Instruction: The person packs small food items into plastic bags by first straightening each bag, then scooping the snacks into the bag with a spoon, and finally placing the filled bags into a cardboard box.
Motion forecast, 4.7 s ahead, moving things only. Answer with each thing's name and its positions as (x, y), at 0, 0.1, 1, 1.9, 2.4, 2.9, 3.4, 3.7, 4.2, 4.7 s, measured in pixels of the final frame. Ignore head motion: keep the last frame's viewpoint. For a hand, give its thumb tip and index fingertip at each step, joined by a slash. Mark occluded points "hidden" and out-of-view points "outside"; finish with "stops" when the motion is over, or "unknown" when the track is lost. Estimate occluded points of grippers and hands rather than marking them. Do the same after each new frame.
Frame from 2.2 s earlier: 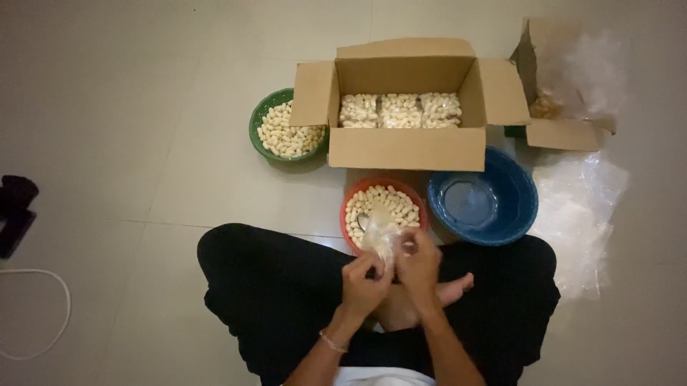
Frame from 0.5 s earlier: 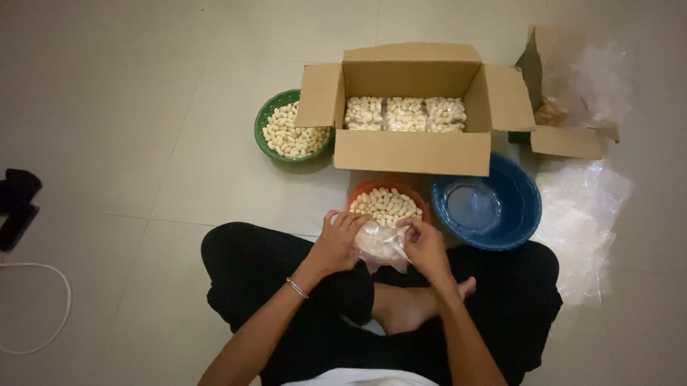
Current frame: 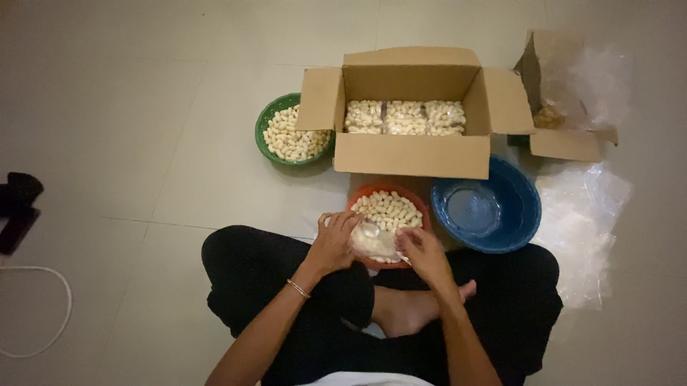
clear plastic bag: (372, 240) (371, 239) (369, 246) (376, 247) (368, 253) (366, 251) (369, 252) (381, 222) (350, 232) (359, 238)
left hand: (355, 251)/(364, 214) (353, 250)/(361, 212) (358, 261)/(373, 222) (365, 289)/(378, 227) (373, 275)/(383, 237) (367, 268)/(384, 236) (363, 267)/(383, 236) (365, 247)/(339, 208) (348, 237)/(337, 216) (360, 245)/(339, 226)
right hand: (398, 239)/(396, 236) (401, 245)/(396, 251) (372, 280)/(373, 230) (404, 267)/(390, 225) (391, 262)/(382, 244) (382, 259)/(372, 240) (358, 273)/(352, 255) (355, 272)/(363, 227) (374, 294)/(354, 273) (349, 262)/(354, 243)

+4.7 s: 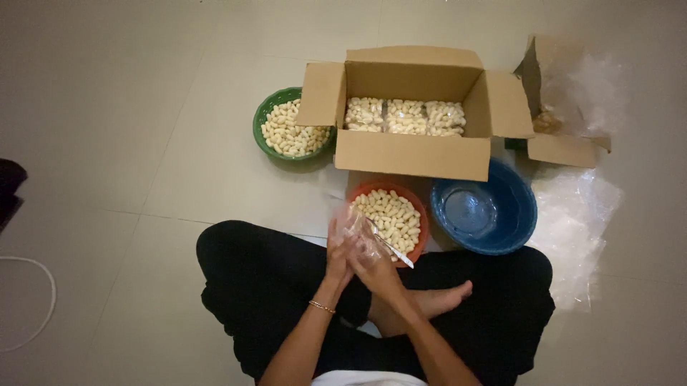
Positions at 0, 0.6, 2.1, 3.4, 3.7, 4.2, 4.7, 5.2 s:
clear plastic bag: (355, 231) (347, 224) (331, 208) (359, 218) (346, 208) (335, 200) (343, 219) (344, 218)
metal spoon: (389, 244) (389, 244) (389, 244) (389, 244) (389, 244) (389, 244) (385, 248) (404, 242)
left hand: (356, 238)/(335, 218) (354, 235)/(325, 215) (359, 236)/(357, 227) (351, 242)/(356, 200) (350, 227)/(340, 188) (343, 217)/(326, 181) (347, 234)/(342, 204) (343, 247)/(341, 191)
right hand: (347, 254)/(352, 235) (351, 262)/(359, 243) (367, 230)/(361, 223) (368, 235)/(367, 232) (425, 233)/(428, 226) (420, 256)/(433, 260) (405, 268)/(419, 266) (429, 246)/(428, 239)

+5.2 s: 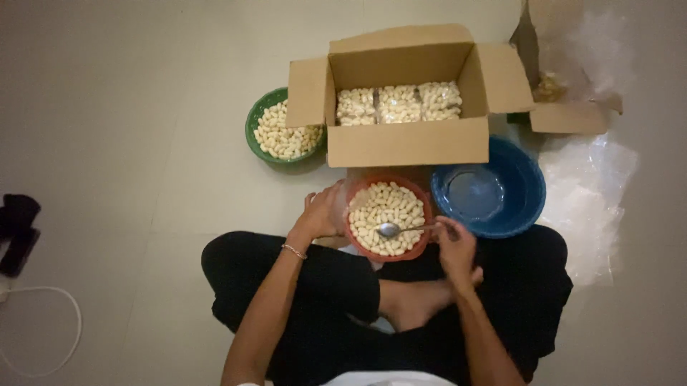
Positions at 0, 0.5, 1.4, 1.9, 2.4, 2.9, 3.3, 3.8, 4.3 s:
metal spoon: (406, 228) (413, 203) (401, 211) (399, 209) (416, 197) (400, 209) (396, 215) (398, 216) (405, 213)
left hand: (349, 236)/(342, 178) (335, 221)/(338, 181) (328, 223)/(338, 182) (331, 222)/(342, 184) (339, 223)/(343, 181) (345, 227)/(344, 196) (345, 233)/(343, 192) (346, 231)/(345, 189) (342, 226)/(342, 188)
right hand: (436, 227)/(436, 219) (434, 219)/(426, 210) (422, 221)/(420, 217) (427, 220)/(416, 217) (457, 204)/(443, 204) (421, 222)/(412, 215) (429, 221)/(417, 222) (422, 223)/(413, 218) (433, 222)/(422, 218)

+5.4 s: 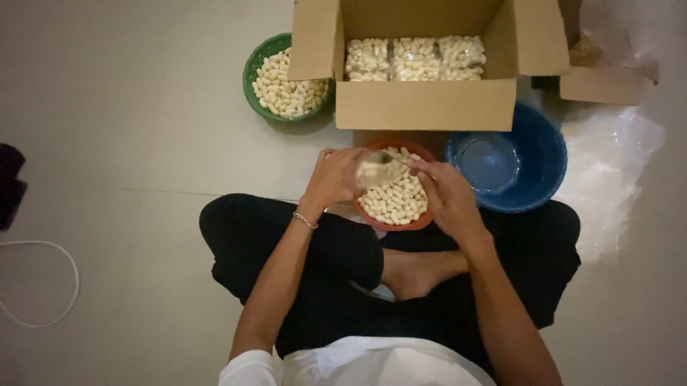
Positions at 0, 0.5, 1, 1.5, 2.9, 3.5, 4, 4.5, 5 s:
clear plastic bag: (362, 174) (306, 149) (338, 149) (345, 171) (358, 174) (347, 172) (348, 170) stops
metal spoon: (398, 161) (449, 189) (450, 180) (433, 188) (392, 168) (414, 170) (405, 176) (406, 174) (406, 166)
left hand: (367, 196)/(370, 151) (318, 147)/(287, 123) (343, 174)/(326, 134) (345, 192)/(346, 150) (354, 201)/(356, 151) (350, 189)/(342, 154) (347, 191)/(343, 152) stops
right hand: (416, 175)/(413, 165) (495, 205)/(478, 196) (470, 200)/(462, 188) (455, 199)/(442, 190) (425, 170)/(411, 166) (435, 184)/(425, 176) (423, 186)/(414, 179) (438, 184)/(429, 175) (446, 169)/(432, 166)

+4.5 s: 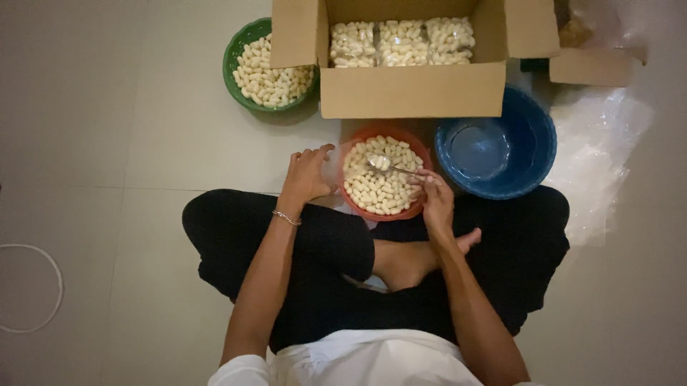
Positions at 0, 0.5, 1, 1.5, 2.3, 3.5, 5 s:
metal spoon: (397, 168) (397, 160) (407, 161) (404, 180) (409, 179) (415, 177) (406, 159)
left hand: (336, 190)/(333, 150) (338, 193)/(337, 149) (336, 189)/(336, 149) (341, 185)/(335, 143) (342, 192)/(339, 150) (340, 191)/(339, 150) (342, 194)/(347, 145)
right hand: (429, 178)/(420, 169) (437, 162)/(423, 159) (447, 172)/(430, 164) (426, 192)/(416, 186) (441, 188)/(430, 179) (446, 185)/(433, 177) (446, 170)/(430, 161)

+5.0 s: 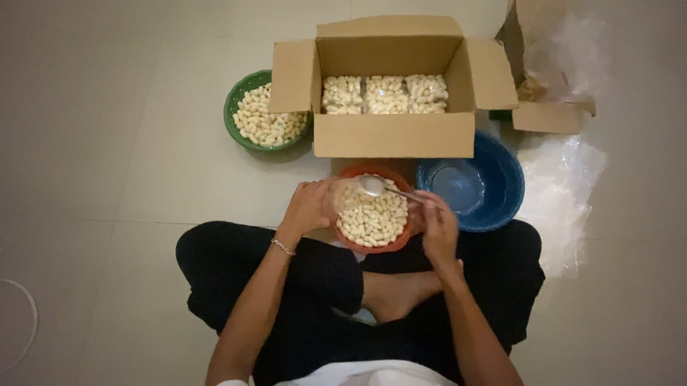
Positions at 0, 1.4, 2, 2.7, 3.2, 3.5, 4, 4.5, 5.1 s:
clear plastic bag: (343, 199) (336, 196) (336, 203) (340, 208) (340, 206) (340, 203) (309, 185) (296, 180) (312, 181)
metal spoon: (393, 191) (398, 209) (408, 202) (378, 201) (368, 201) (415, 204) (407, 207) (413, 200) (390, 200)
left hand: (335, 225)/(339, 180) (335, 217)/(333, 176) (334, 222)/(331, 190) (335, 231)/(337, 190) (335, 229)/(338, 186) (336, 223)/(336, 183) (326, 193)/(297, 162) (300, 181)/(261, 163) (320, 196)/(299, 168)
right hand: (428, 201)/(414, 193) (429, 214)/(417, 210) (444, 209)/(430, 203) (406, 202)/(397, 200) (396, 218)/(384, 209) (446, 220)/(434, 213) (423, 221)/(415, 212) (429, 215)/(422, 207) (407, 212)/(399, 203)

